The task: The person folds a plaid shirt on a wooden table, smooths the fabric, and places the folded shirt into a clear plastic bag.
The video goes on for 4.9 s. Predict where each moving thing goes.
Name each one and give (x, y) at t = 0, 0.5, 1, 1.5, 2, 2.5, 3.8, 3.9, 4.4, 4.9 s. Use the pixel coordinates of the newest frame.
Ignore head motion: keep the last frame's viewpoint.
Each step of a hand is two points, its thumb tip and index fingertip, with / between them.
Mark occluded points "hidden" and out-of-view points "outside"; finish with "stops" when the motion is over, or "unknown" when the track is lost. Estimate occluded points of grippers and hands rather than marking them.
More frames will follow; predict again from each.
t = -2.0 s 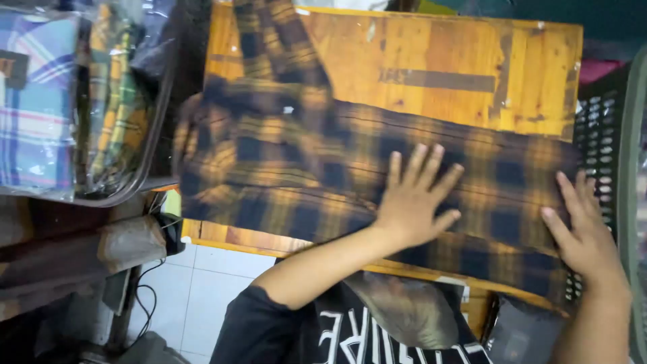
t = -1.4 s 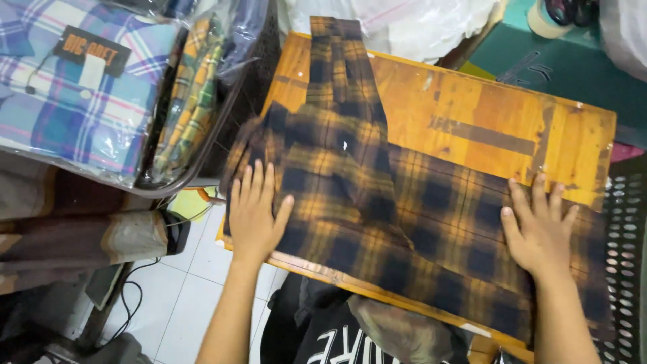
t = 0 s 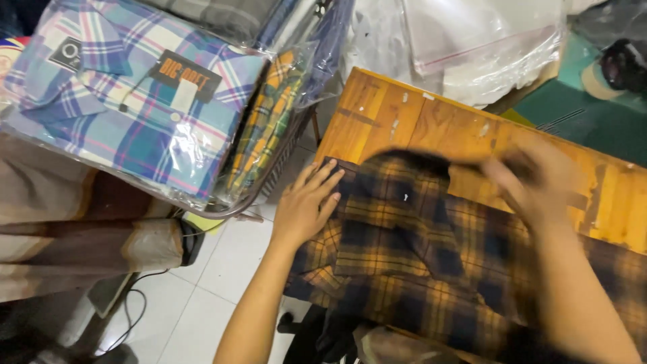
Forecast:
yellow and navy plaid shirt: (445, 253) (467, 280) (488, 278) (491, 277) (480, 270) (472, 273) (464, 272) (465, 272) (467, 272) (474, 274)
left hand: (336, 197)/(342, 173) (340, 194)/(348, 172) (353, 207)/(366, 196) (356, 189)/(340, 199) (504, 299)/(462, 271) (466, 322)/(460, 321) (432, 237)/(384, 196) (428, 229)/(374, 192) (386, 190)/(346, 162) (498, 237)/(503, 205)

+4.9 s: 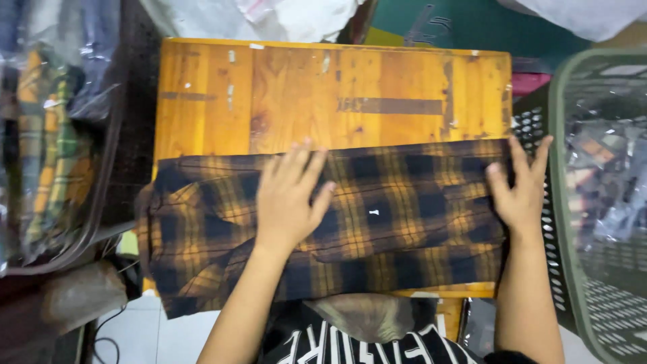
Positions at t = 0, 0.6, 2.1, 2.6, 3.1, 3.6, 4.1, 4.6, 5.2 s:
yellow and navy plaid shirt: (339, 222) (316, 208) (327, 210) (324, 215) (309, 215) (297, 211) stops
left hand: (332, 183)/(325, 149) (294, 176)/(287, 136) (424, 255)/(452, 233) (397, 187)/(415, 168) (384, 201)/(385, 189) (347, 193)/(340, 169) (351, 206)/(354, 153) (358, 191)/(362, 145) (335, 152)/(332, 125)
right hand: (493, 167)/(513, 139) (518, 184)/(519, 179) (519, 233)/(546, 203) (407, 296)/(417, 220) (469, 225)/(532, 175) (380, 244)/(396, 198) (419, 214)/(412, 206) (420, 213)/(425, 209) (381, 236)/(372, 221)

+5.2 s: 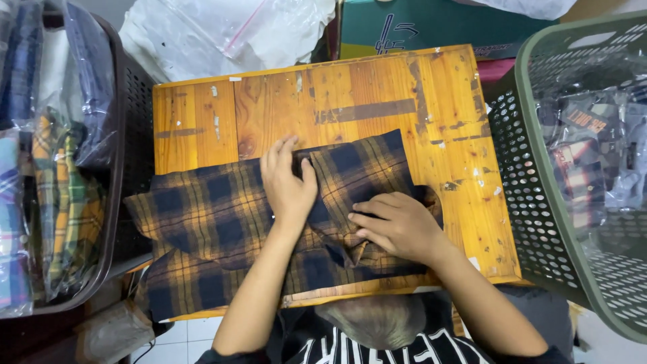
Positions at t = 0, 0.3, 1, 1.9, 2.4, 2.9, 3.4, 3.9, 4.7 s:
yellow and navy plaid shirt: (273, 222) (283, 218) (280, 221) (277, 221) (277, 220) (273, 227) (269, 230) (274, 231) (268, 235)
left hand: (306, 162)/(298, 138) (379, 270)/(363, 239) (366, 300)/(347, 258) (368, 218)/(339, 175) (361, 274)/(354, 247) (331, 277)/(332, 274) (327, 285)/(327, 274) (309, 292)/(316, 288) (354, 269)/(322, 232)
right hand: (357, 232)/(348, 220) (435, 221)/(422, 194) (422, 247)/(418, 205) (489, 141)/(471, 127) (432, 238)/(410, 214) (394, 187)/(376, 192) (370, 191)/(367, 194) (357, 197)/(366, 202) (355, 193)/(334, 174)

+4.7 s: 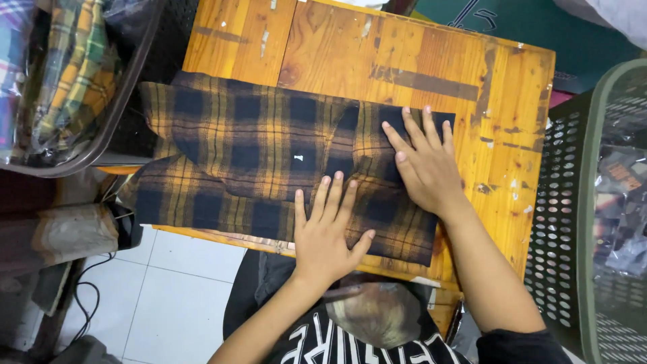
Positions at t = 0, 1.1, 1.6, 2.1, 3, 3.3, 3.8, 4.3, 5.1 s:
left hand: (372, 231)/(354, 182) (385, 158)/(336, 112) (383, 164)/(321, 111) (381, 154)/(322, 110) (380, 159)/(360, 109) (387, 161)/(328, 111) (370, 146)/(368, 108) (382, 161)/(378, 145) (359, 152)/(354, 130)
right hand: (400, 154)/(384, 127) (403, 158)/(404, 125) (342, 127)/(352, 104) (448, 34)/outside (422, 50)/(411, 46) (406, 63)/(404, 37) (452, 101)/(451, 72) (465, 152)/(463, 130) (422, 177)/(412, 178)

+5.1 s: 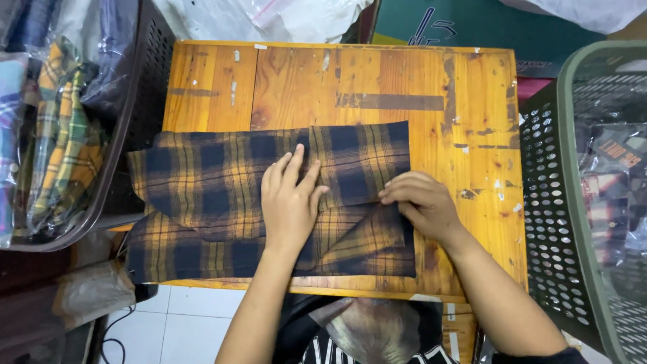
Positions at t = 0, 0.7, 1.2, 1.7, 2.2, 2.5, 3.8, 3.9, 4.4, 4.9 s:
yellow and navy plaid shirt: (265, 202) (265, 205) (272, 206) (287, 214) (376, 214) (341, 210) (233, 193) (233, 194) (252, 194) (250, 195)
left hand: (326, 184)/(317, 164) (329, 202)/(316, 203) (364, 216)/(350, 176) (386, 223)/(364, 178) (507, 262)/(486, 200) (446, 250)/(451, 209) (149, 195)/(117, 150) (197, 184)/(167, 139) (226, 175)/(210, 138) (179, 214)/(152, 214)
right hand: (389, 200)/(381, 202) (398, 172)/(387, 158) (414, 183)/(419, 167) (419, 199)/(417, 184) (557, 257)/(561, 241) (486, 241)/(503, 223) (274, 197)/(290, 160) (274, 196)/(290, 160) (306, 183)/(329, 146) (264, 238)/(270, 192)

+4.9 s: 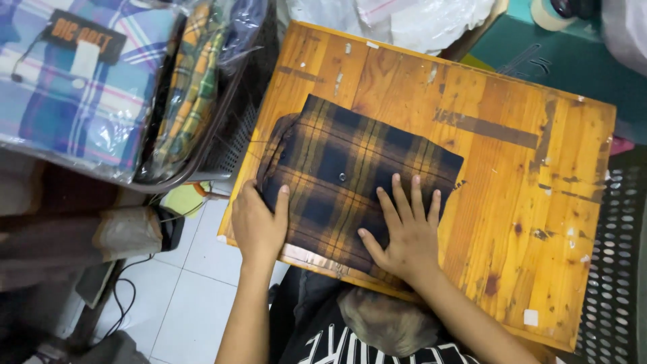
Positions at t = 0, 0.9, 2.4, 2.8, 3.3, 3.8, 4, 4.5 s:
yellow and navy plaid shirt: (356, 187) (442, 209) (459, 212) (469, 217) (415, 205) (414, 203) (408, 202) (396, 203)
left hand: (286, 189)/(256, 182) (388, 230)/(373, 235) (420, 183)/(398, 172) (449, 214)/(456, 174) (319, 202)/(316, 162) (424, 250)/(437, 211) (421, 252)/(433, 215) (426, 197)/(455, 202)
right hand: (361, 230)/(378, 190) (447, 255)/(462, 211) (476, 212)/(502, 179) (539, 243)/(576, 196) (586, 240)/(619, 210) (474, 220)/(503, 196) (513, 222)/(512, 198) (463, 222)/(455, 179)

